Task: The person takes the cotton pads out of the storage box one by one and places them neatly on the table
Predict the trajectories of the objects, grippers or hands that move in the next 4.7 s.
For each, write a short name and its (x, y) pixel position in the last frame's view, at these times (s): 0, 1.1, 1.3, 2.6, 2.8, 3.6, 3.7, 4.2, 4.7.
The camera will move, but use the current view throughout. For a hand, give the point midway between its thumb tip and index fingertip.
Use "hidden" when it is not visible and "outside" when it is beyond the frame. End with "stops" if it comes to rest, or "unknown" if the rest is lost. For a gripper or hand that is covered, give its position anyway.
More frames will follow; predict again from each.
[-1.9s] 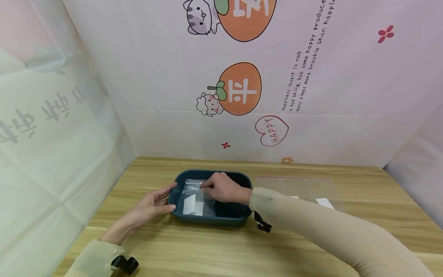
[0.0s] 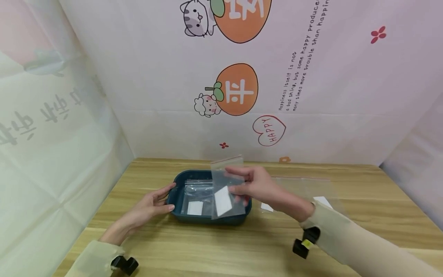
clear zip bag with cotton pad: (228, 189) (281, 241) (281, 244) (277, 245) (279, 245) stops
right hand: (232, 179) (283, 230) (283, 232) (286, 249) (287, 249) (290, 230) (286, 222) (245, 189) (215, 190)

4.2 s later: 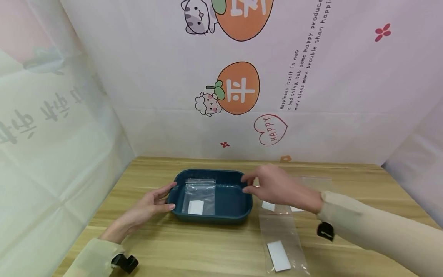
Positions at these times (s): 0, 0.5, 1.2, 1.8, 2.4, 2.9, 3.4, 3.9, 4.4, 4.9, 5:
clear zip bag with cotton pad: (200, 197) (200, 197) (199, 196) (198, 197) (195, 196) (197, 194) (204, 194) (226, 187) (275, 207) (309, 236) (311, 240)
right hand: (246, 188) (215, 189) (213, 198) (208, 187) (197, 191) (200, 189) (207, 182) (228, 179) (278, 200) (314, 225) (318, 228)

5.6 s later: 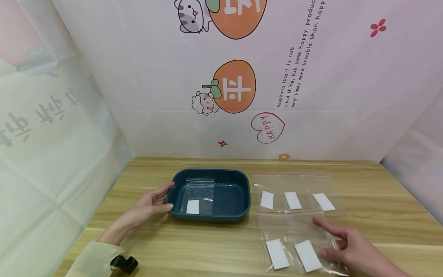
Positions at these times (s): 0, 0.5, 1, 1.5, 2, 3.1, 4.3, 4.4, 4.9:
right hand: (318, 235) (320, 237) (322, 245) (319, 233) (261, 196) (213, 198) (197, 188) (197, 189) (202, 185)

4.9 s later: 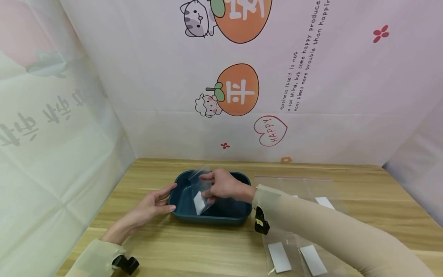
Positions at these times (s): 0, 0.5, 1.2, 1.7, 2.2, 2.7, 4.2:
clear zip bag with cotton pad: (202, 191) (216, 185) (267, 208) (318, 232) (346, 248) (349, 249) (348, 251)
right hand: (205, 186) (218, 179) (271, 200) (322, 220) (349, 234) (354, 238) (356, 245)

